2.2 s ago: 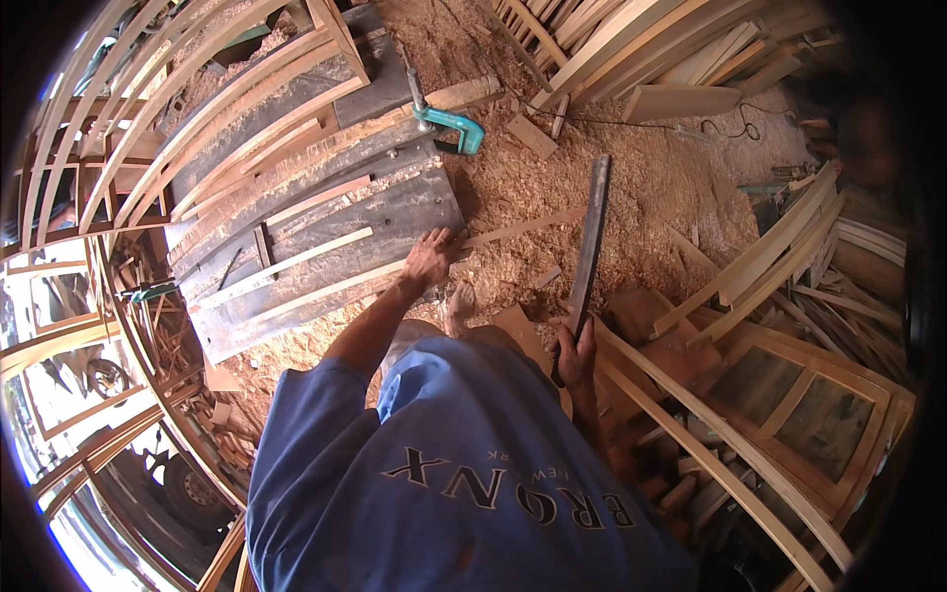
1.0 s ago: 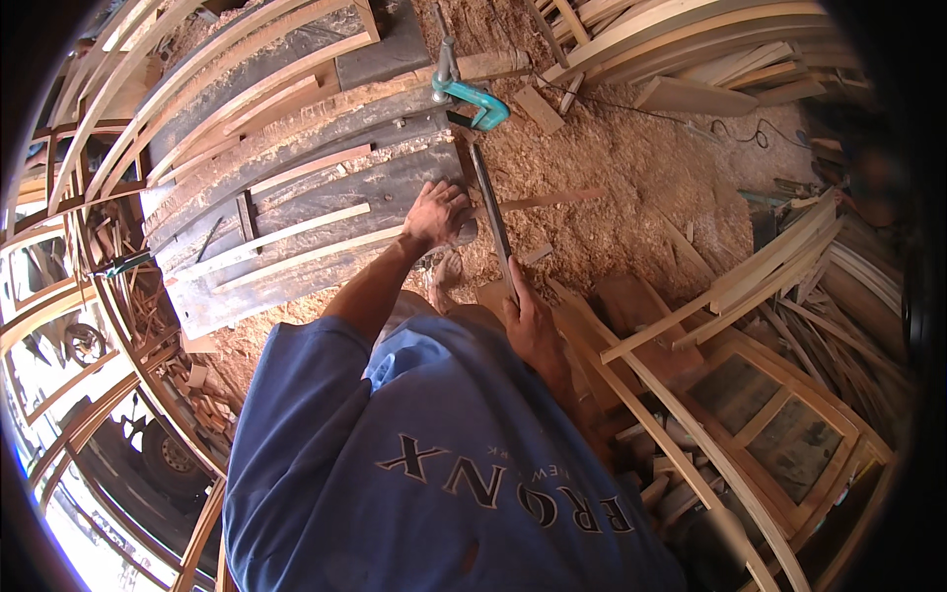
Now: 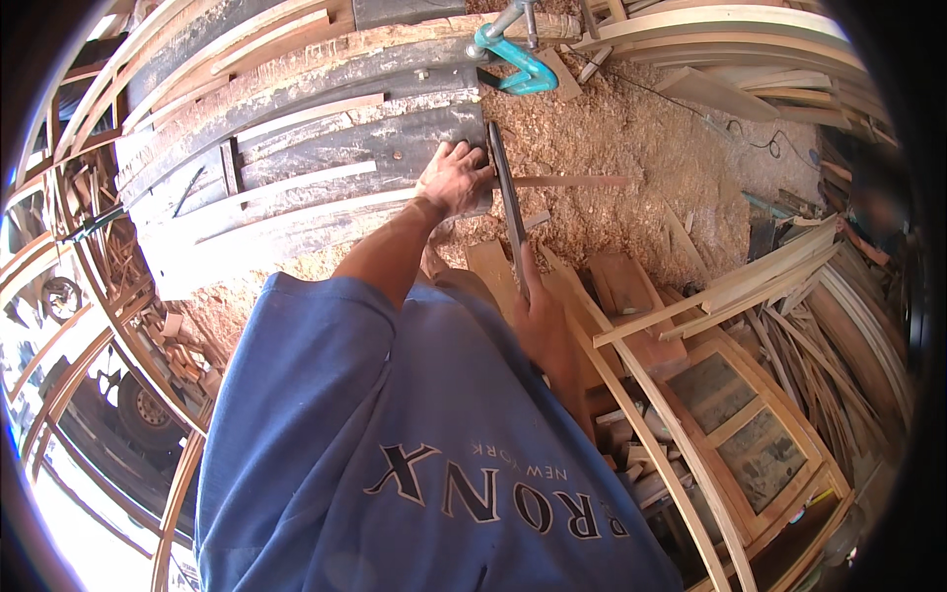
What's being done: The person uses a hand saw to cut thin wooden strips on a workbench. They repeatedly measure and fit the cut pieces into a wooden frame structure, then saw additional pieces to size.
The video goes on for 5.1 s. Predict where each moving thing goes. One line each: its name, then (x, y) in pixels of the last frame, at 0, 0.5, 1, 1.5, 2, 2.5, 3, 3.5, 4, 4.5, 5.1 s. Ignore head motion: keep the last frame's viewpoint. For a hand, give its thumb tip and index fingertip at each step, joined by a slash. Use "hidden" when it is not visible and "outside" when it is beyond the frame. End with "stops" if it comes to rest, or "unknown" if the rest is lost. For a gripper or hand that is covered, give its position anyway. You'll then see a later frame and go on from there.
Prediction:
hand saw: (509, 207) (514, 229) (513, 226) (509, 216) (504, 197) (507, 205) (506, 201) (504, 190) (501, 180) (502, 184) (540, 241)
long thin wooden strip: (377, 198) (379, 200) (379, 201) (381, 199) (383, 198) (381, 197) (379, 192) (371, 207) (371, 205) (364, 201) (343, 200)
left hand: (486, 187)/(485, 174) (485, 188)/(488, 173) (477, 192)/(487, 172) (471, 201)/(481, 175) (476, 194)/(479, 178) (477, 191)/(481, 175) (478, 193)/(476, 178) (476, 194)/(477, 175) (470, 202)/(477, 181) (467, 213)/(478, 186) (473, 202)/(480, 186)
right hand: (524, 295)/(535, 244) (525, 315)/(535, 262) (529, 321)/(537, 270) (522, 311)/(530, 259) (521, 292)/(528, 241) (524, 301)/(531, 251) (519, 290)/(524, 239) (515, 279)/(521, 236) (520, 279)/(525, 222) (511, 279)/(521, 225) (535, 335)/(558, 289)

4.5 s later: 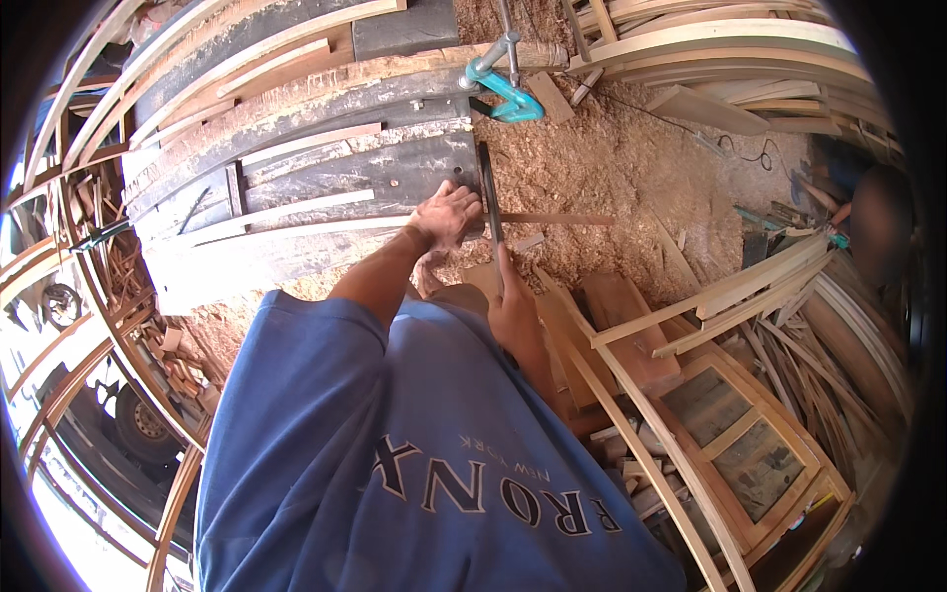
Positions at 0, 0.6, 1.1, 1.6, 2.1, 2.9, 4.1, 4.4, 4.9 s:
hand saw: (493, 210) (530, 265) (412, 176) (347, 159) stops
long thin wooden strip: (363, 225) (342, 223) (284, 245) (286, 244) (211, 259) hidden (238, 244) stops
short wooden strip offcut: hidden hidden hidden hidden hidden (492, 184) (619, 216) (339, 177) (241, 221)
left hand: (461, 237)/(471, 211) (466, 227)/(474, 211) (421, 222)/(434, 207) (306, 256)/(312, 236) (249, 246)/(261, 233) (351, 223)/(347, 204) (377, 244)/(376, 225) (275, 282)/(273, 278) (247, 335)/(255, 338)
right hand: (502, 301)/(512, 249) (526, 354)/(548, 310) (496, 237)/(497, 202) (437, 187)/(436, 159) (453, 285)/(471, 278) (482, 209)/(483, 208) (590, 214)/(595, 206) (389, 182)/(380, 163) (344, 161)/(342, 139)

